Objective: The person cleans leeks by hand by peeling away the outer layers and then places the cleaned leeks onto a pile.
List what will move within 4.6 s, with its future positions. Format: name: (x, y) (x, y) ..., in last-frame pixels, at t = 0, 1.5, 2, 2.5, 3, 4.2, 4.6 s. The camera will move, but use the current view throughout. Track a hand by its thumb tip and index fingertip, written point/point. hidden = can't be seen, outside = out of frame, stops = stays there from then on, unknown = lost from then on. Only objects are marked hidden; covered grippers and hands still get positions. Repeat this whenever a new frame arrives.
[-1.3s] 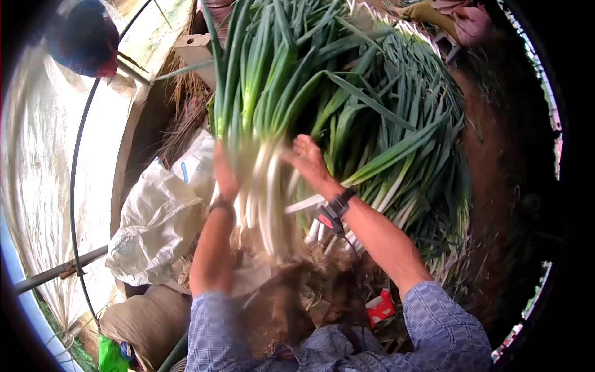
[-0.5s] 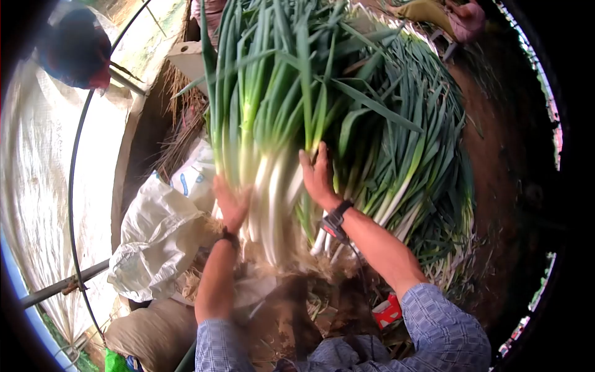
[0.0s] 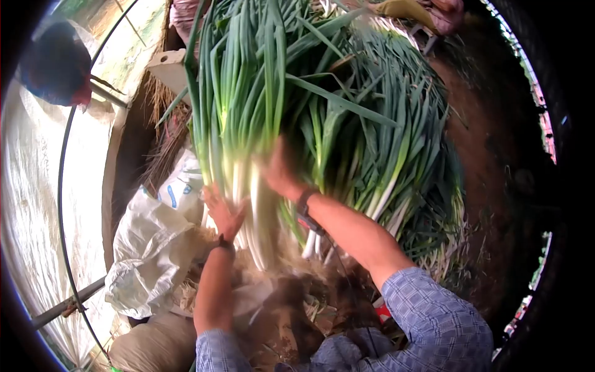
bunch of peeled leeks: (237, 153) (228, 164) stops
single peeled leek: (271, 139) (292, 180) (292, 180) (292, 180) (292, 180) hidden hidden
short leek piece: hidden (302, 277) (312, 266) (302, 271) (434, 300) hidden hidden
slender peeled leek: hidden hidden hidden hidden hidden (396, 217) (426, 259)
left hand: (248, 199)/(213, 182) (283, 258)/(275, 258) (326, 290)/(325, 293) (300, 232)/(284, 229) (291, 232)/(275, 226) (379, 282)/(377, 280) (362, 243)/(348, 234)
right hand: (254, 155)/(278, 135) (366, 237)/(366, 233) (319, 278)/(318, 276) (304, 285)/(302, 282) (440, 319)/(441, 319) (389, 249)/(384, 258) (416, 286)/(411, 290)

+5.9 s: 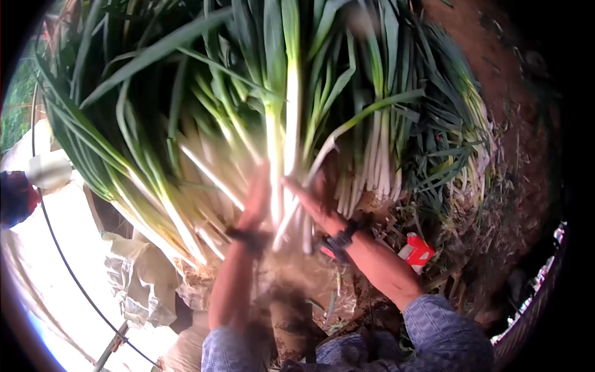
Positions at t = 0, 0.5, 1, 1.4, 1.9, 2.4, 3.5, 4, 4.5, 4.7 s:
slender peeled leek: (330, 141) (262, 128) (204, 120) (179, 115) (172, 103) hidden hidden hidden hidden hidden
bundle of long white-stemmed leeks: (286, 116) (175, 113) (158, 136) (161, 122) (157, 121) (174, 140) stops
left hand: (272, 165)/(276, 167) (146, 194)/(158, 169) (135, 160)/(95, 148) (157, 115)/(124, 97) (154, 121)/(122, 100) (139, 188)/(140, 181) (331, 197)/(321, 190) (346, 284)/(341, 281) (366, 283)/(362, 278) (328, 304)/(328, 295)
right hand: (284, 178)/(302, 156) (160, 205)/(176, 182) (165, 171)/(185, 156) (159, 160)/(180, 135) (144, 181)/(156, 144) (185, 230)/(188, 214) (372, 151)/(375, 136) (390, 259)/(391, 255) (392, 295)/(394, 290) (419, 308)/(420, 299)

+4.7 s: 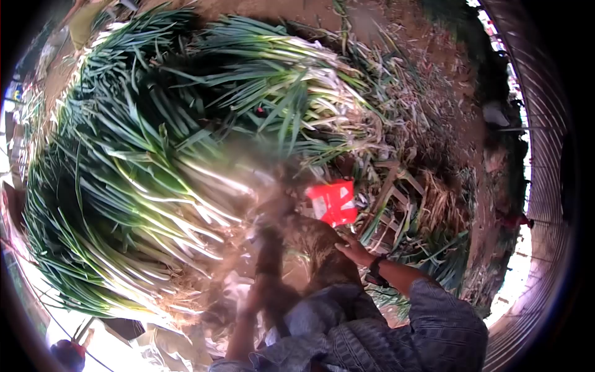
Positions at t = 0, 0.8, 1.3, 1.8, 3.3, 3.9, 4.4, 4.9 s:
thick leafy leek: hidden hidden hidden hidden (336, 148) (427, 119) (420, 105) (401, 114)
long leafy leek: hidden hidden hidden hidden (328, 145) (424, 113) (417, 96) (397, 96)
left hand: (268, 290)/(265, 285) (307, 199)/(302, 197) (323, 182)/(318, 182) (319, 173)/(315, 172) (345, 142)/(344, 137) (358, 138)/(362, 136) (399, 106)/(400, 99) (390, 111)/(386, 106)
right hand: (335, 246)/(337, 237) (388, 151)/(391, 156) (402, 173)/(403, 177) (388, 137)/(389, 138) (353, 149)/(349, 143) (426, 125)/(430, 120) (413, 107)/(414, 104) (394, 116)/(393, 111)

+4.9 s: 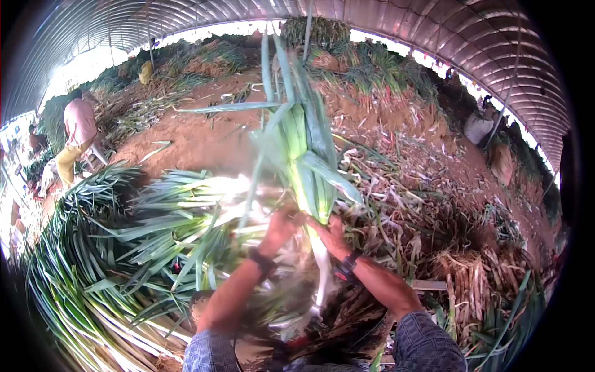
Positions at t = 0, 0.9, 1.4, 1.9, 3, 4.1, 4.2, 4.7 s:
thick leafy leek: (321, 209) (311, 227) (359, 209) (301, 233) (325, 218) (329, 214) (318, 218) (385, 211)
long leafy leek: (302, 186) (286, 197) (247, 196) (263, 198) (278, 193) (272, 200) (289, 207) (228, 206)
left hand: (303, 214)/(299, 210) (288, 206)/(287, 201) (254, 198)/(253, 196) (279, 216)/(276, 210) (289, 218)/(289, 212) (280, 220)/(277, 214) (294, 224)/(291, 218) (235, 209)/(235, 215)
right hand: (308, 219)/(307, 211) (301, 232)/(301, 226) (349, 200)/(351, 201) (287, 240)/(292, 226) (313, 216)/(311, 216) (316, 208)/(319, 201) (307, 210)/(312, 202) (383, 190)/(385, 193)

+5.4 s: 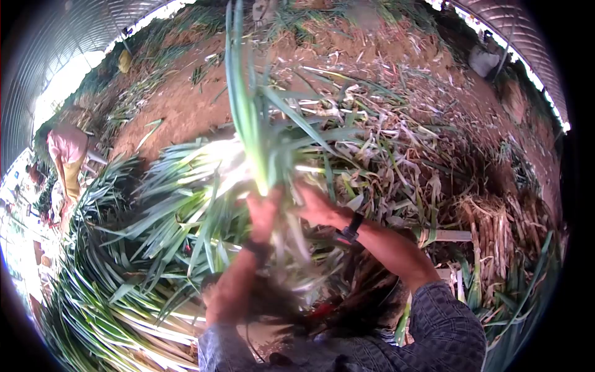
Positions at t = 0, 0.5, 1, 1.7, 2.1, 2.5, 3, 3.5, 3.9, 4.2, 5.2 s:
thick leafy leek: (282, 191) (206, 192) (197, 208) (193, 221) (198, 223) (191, 224) (217, 232) (214, 230) (218, 225) (216, 230) (209, 231)
long leafy leek: (262, 184) (185, 194) (188, 207) (184, 221) (190, 222) (185, 226) (210, 230) (208, 227) (212, 222) (210, 229) (203, 229)
left hand: (277, 186)/(278, 183) (188, 182)/(197, 181) (198, 197)/(199, 196) (182, 207)/(189, 213) (191, 210)/(191, 215) (179, 210)/(183, 212) (225, 223)/(228, 221) (220, 220)/(222, 222) (228, 218)/(231, 220) (225, 224)/(227, 225) (215, 223)/(222, 222)
right hand: (289, 198)/(283, 190) (288, 223)/(285, 204) (254, 271)/(254, 255) (374, 202)/(373, 179) (278, 325)/(283, 322) (310, 254)/(304, 233) (257, 263)/(257, 247) (338, 267)/(342, 265) (305, 261)/(313, 250) (284, 332)/(290, 330) (294, 325)/(295, 320)

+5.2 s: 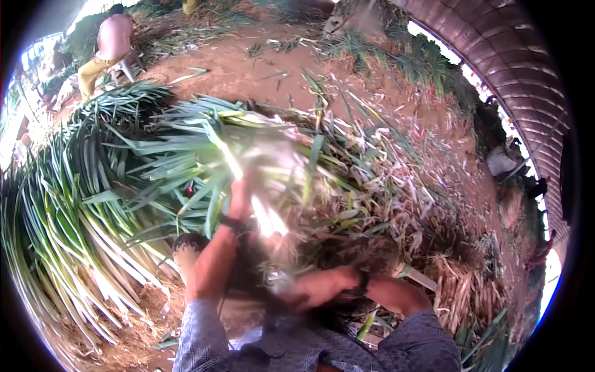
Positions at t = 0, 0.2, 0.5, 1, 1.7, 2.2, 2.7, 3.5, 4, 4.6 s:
thick leafy leek: (240, 177) (252, 180) (282, 212) (291, 219) (22, 238) hidden hidden hidden hidden hidden
long leafy leek: (235, 172) (247, 175) (273, 207) (282, 214) (18, 244) hidden hidden hidden hidden hidden
handful of unpeeled leeks: hidden hidden hidden hidden hidden (245, 121) (245, 121) (245, 121) (249, 119) (257, 144)
left hand: (250, 172)/(255, 175) (246, 211)/(259, 212) (268, 276)/(250, 245) (271, 292)/(261, 265) (48, 281)/(39, 281) (131, 216)/(129, 211) (272, 157)/(277, 158) (254, 156)/(260, 162) (271, 163)/(274, 166) (270, 169)/(272, 172)
right hand: (291, 290)/(290, 287) (299, 220)/(295, 219) (274, 209)/(264, 211) (288, 217)/(276, 219) (218, 219)/(213, 195) (294, 193)/(293, 189) (300, 154)/(300, 150) (272, 131)/(277, 121) (279, 152)/(278, 149) (274, 196)/(281, 194)

